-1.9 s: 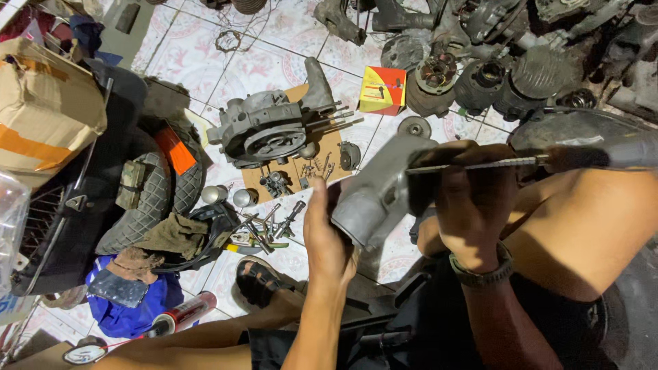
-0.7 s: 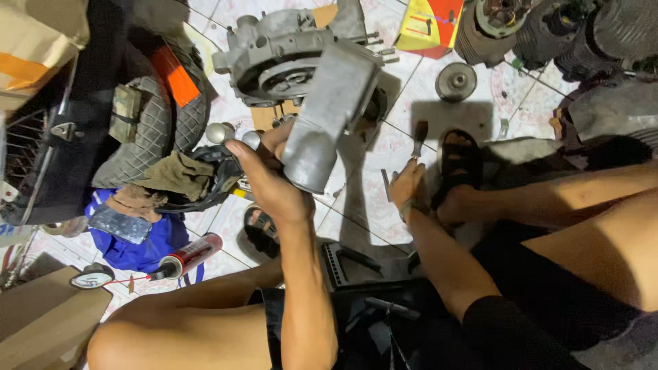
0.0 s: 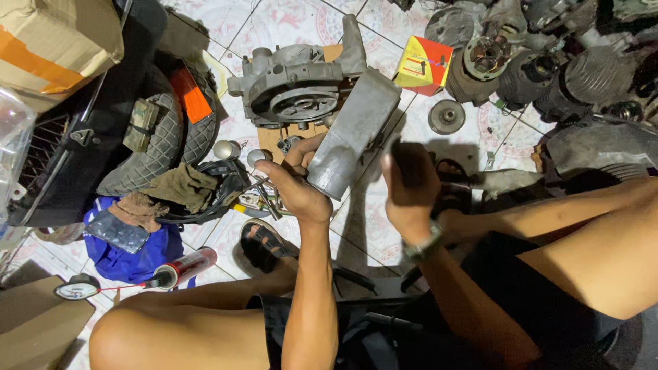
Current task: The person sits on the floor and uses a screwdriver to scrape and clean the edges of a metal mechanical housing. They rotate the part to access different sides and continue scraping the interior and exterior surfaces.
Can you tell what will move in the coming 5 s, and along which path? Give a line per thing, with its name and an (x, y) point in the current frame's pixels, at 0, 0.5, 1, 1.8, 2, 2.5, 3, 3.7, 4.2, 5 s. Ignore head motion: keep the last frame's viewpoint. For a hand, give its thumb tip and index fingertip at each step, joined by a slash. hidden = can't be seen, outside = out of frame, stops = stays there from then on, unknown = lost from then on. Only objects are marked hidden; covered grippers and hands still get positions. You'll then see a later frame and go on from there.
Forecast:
gray cast metal housing: (356, 132) (364, 136) (370, 134) (372, 143) (375, 141) (382, 148) (381, 142) (374, 139) (387, 145) (383, 142)
small folded sandpaper strip: (390, 147) (372, 177) (346, 200) (356, 177) (361, 179) (345, 212) (365, 181) (362, 183) (370, 178) (370, 176)
left hand: (259, 166)/(328, 137) (272, 168)/(340, 141) (267, 191)/(334, 144) (259, 188)/(335, 148) (259, 190)/(337, 148) (269, 205)/(351, 150) (278, 224)/(355, 164) (265, 211)/(343, 162) (290, 204)/(358, 169) (269, 208)/(343, 167)
right hand: (388, 162)/(385, 160) (373, 186)/(388, 179) (368, 218)/(354, 210) (381, 213)/(361, 200) (382, 208)/(365, 193) (372, 236)/(350, 230) (385, 210)/(369, 192) (387, 205)/(367, 190) (398, 208)/(381, 191) (396, 207)/(382, 188)

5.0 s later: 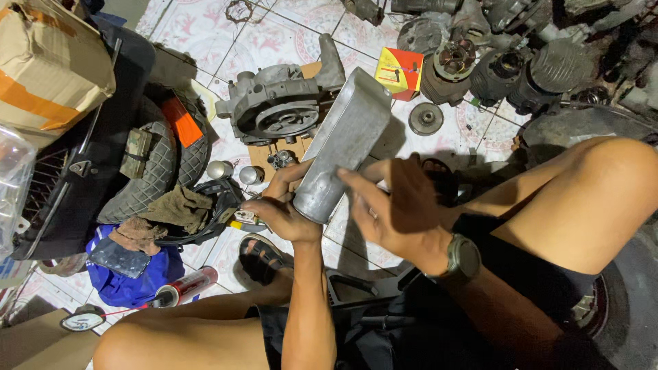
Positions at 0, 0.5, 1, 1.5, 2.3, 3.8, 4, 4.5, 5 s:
gray cast metal housing: (345, 142) (349, 142) (342, 142) (342, 143) (331, 140) (332, 141) (334, 143) (336, 143) (326, 139)
small folded sandpaper strip: (336, 173) (347, 170) (350, 175) (328, 183) (337, 179) (319, 208) (318, 211) (324, 211) (342, 199)
left hand: (246, 210)/(313, 168) (254, 215)/(329, 167) (250, 215)/(318, 170) (242, 221)/(316, 171) (259, 235)/(320, 174) (265, 240)/(325, 172) (274, 238)/(328, 174) (268, 245)/(329, 175) (287, 255)/(326, 174)
right hand: (358, 197)/(342, 180) (362, 185)/(353, 181) (366, 189)/(359, 184) (347, 202)/(334, 194) (348, 187)/(341, 179) (339, 220)/(326, 217) (331, 228)/(330, 228) (340, 206)/(334, 199) (334, 205)/(335, 198)

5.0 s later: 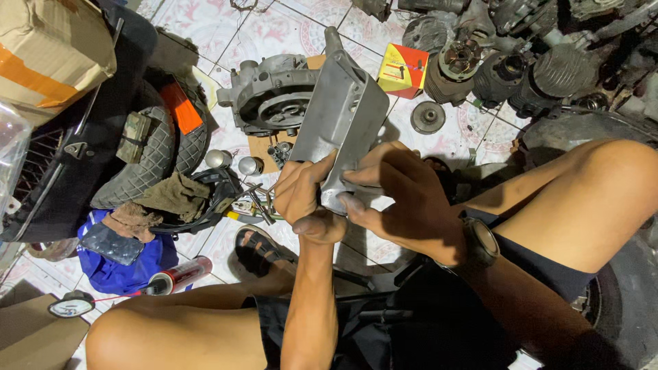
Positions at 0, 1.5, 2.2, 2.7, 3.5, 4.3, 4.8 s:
gray cast metal housing: (341, 123) (340, 131) (369, 137) (359, 133) (370, 134) (344, 129) (334, 125)
small folded sandpaper strip: (355, 185) (370, 161) (377, 152) (347, 172) (366, 156) (370, 171) (358, 192)
left hand: (298, 239)/(338, 160) (292, 239)/(296, 173) (277, 163)/(293, 121) (289, 162)/(301, 113) (315, 140)/(354, 139) (310, 153)/(331, 134) (322, 168)/(298, 133)
right hand: (345, 192)/(348, 184) (374, 159)/(364, 153) (377, 153)/(386, 164) (349, 185)/(345, 183) (374, 167)/(377, 179) (381, 174)/(374, 182) (381, 186)/(365, 206)

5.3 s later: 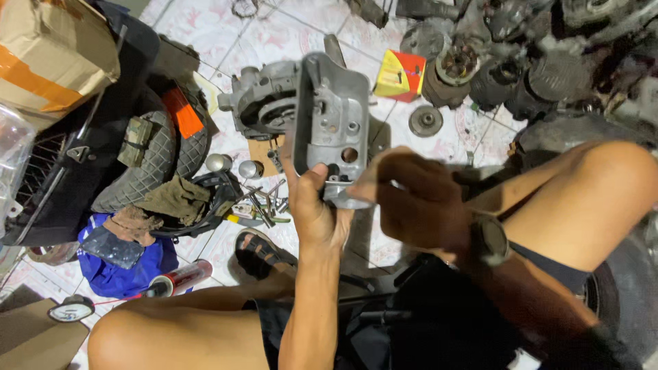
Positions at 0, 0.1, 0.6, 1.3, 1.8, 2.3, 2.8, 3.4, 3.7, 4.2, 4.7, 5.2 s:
gray cast metal housing: (333, 125) (328, 127) (326, 127) (320, 123) (321, 124) (319, 122) (321, 128) (334, 124) (333, 134) (340, 130) (339, 121) (328, 119)
small folded sandpaper strip: (347, 192) (363, 184) (376, 176) (360, 188) (366, 189) (364, 187) (374, 185) (381, 187) (387, 183) (393, 197) (383, 206) (374, 208)
left hand: (323, 171)/(295, 136) (317, 172)/(289, 135) (307, 171)/(311, 142) (325, 173)/(277, 135) (333, 176)/(277, 137) (336, 175)/(277, 138) (324, 183)/(277, 146) (325, 175)/(292, 135) (294, 178)/(290, 133) (286, 180)/(307, 134) (283, 178)/(292, 124) (297, 186)/(267, 121)
right hand: (376, 184)/(347, 202) (390, 175)/(375, 196) (403, 169)/(391, 189) (393, 185)/(364, 199) (406, 179)/(368, 202) (402, 182)/(370, 201) (400, 173)/(371, 188) (394, 189)/(383, 191) (398, 190)/(400, 183) (402, 202)/(399, 200) (395, 211)/(395, 211) (383, 216)/(380, 215)

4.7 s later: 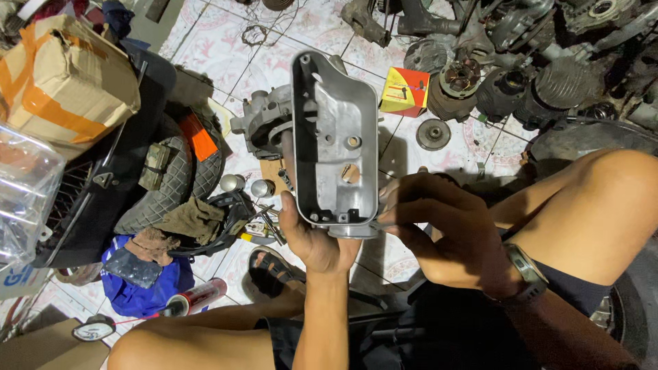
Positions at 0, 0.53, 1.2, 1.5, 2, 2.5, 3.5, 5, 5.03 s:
gray cast metal housing: (335, 142) (323, 141) (317, 145) (306, 148) (290, 151) (283, 153) (285, 143) (276, 142) (276, 142)
screwdriver-like file with black and yellow handle: (423, 171) (423, 171) (423, 171) (423, 171) (423, 171) (423, 171) (423, 171) (429, 156) (433, 157)
small folded sandpaper strip: (378, 223) (373, 226) (376, 215) (370, 216) (363, 216) (375, 210) (385, 214) (358, 220) (358, 220)
left hand: (282, 199)/(291, 146) (294, 207)/(267, 145) (317, 202)/(271, 145) (324, 200)/(313, 154) (304, 200)/(293, 157) (292, 209)/(294, 156) (298, 186)/(289, 153) (286, 190)/(295, 158) (284, 190)/(294, 157)
right hand: (391, 228)/(391, 228) (380, 233)/(376, 233) (390, 221)/(376, 225) (368, 231)/(368, 224) (380, 206)/(365, 234) (383, 211)/(376, 217) (380, 203)/(387, 204) (364, 197)/(382, 184) (370, 197)/(388, 186)

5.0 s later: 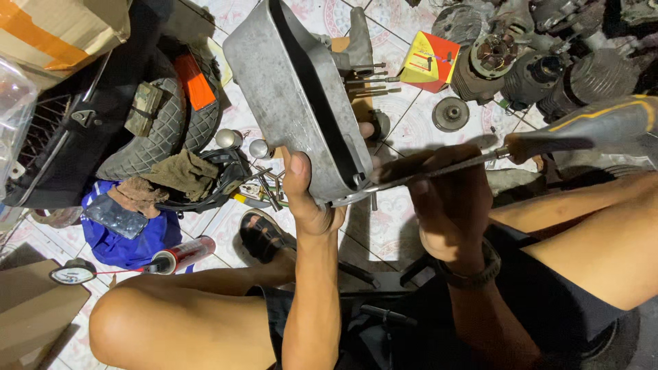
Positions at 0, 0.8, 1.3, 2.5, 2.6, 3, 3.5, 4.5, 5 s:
gray cast metal housing: (300, 103) (306, 107) (309, 108) (311, 107) (312, 108) (311, 119) (338, 122) (362, 138) (354, 139)
screwdriver-like file with black and yellow handle: (506, 151) (512, 165) (522, 170) (518, 177) (542, 170) (575, 167) (576, 188) (545, 210) (529, 215)
left hand: (305, 163)/(317, 124) (303, 170)/(343, 127) (317, 171)/(340, 128) (330, 160)/(312, 121) (331, 163)/(311, 118) (332, 194)/(316, 124) (303, 175)/(350, 117) (340, 146)/(369, 127) (341, 144)/(383, 131)
right hand: (410, 186)/(429, 174) (401, 181)/(426, 174) (406, 184)/(427, 179) (410, 186)/(427, 192) (428, 185)/(449, 185) (468, 196)/(480, 186) (463, 213)/(486, 199) (418, 201)/(429, 197) (412, 201)/(428, 197)

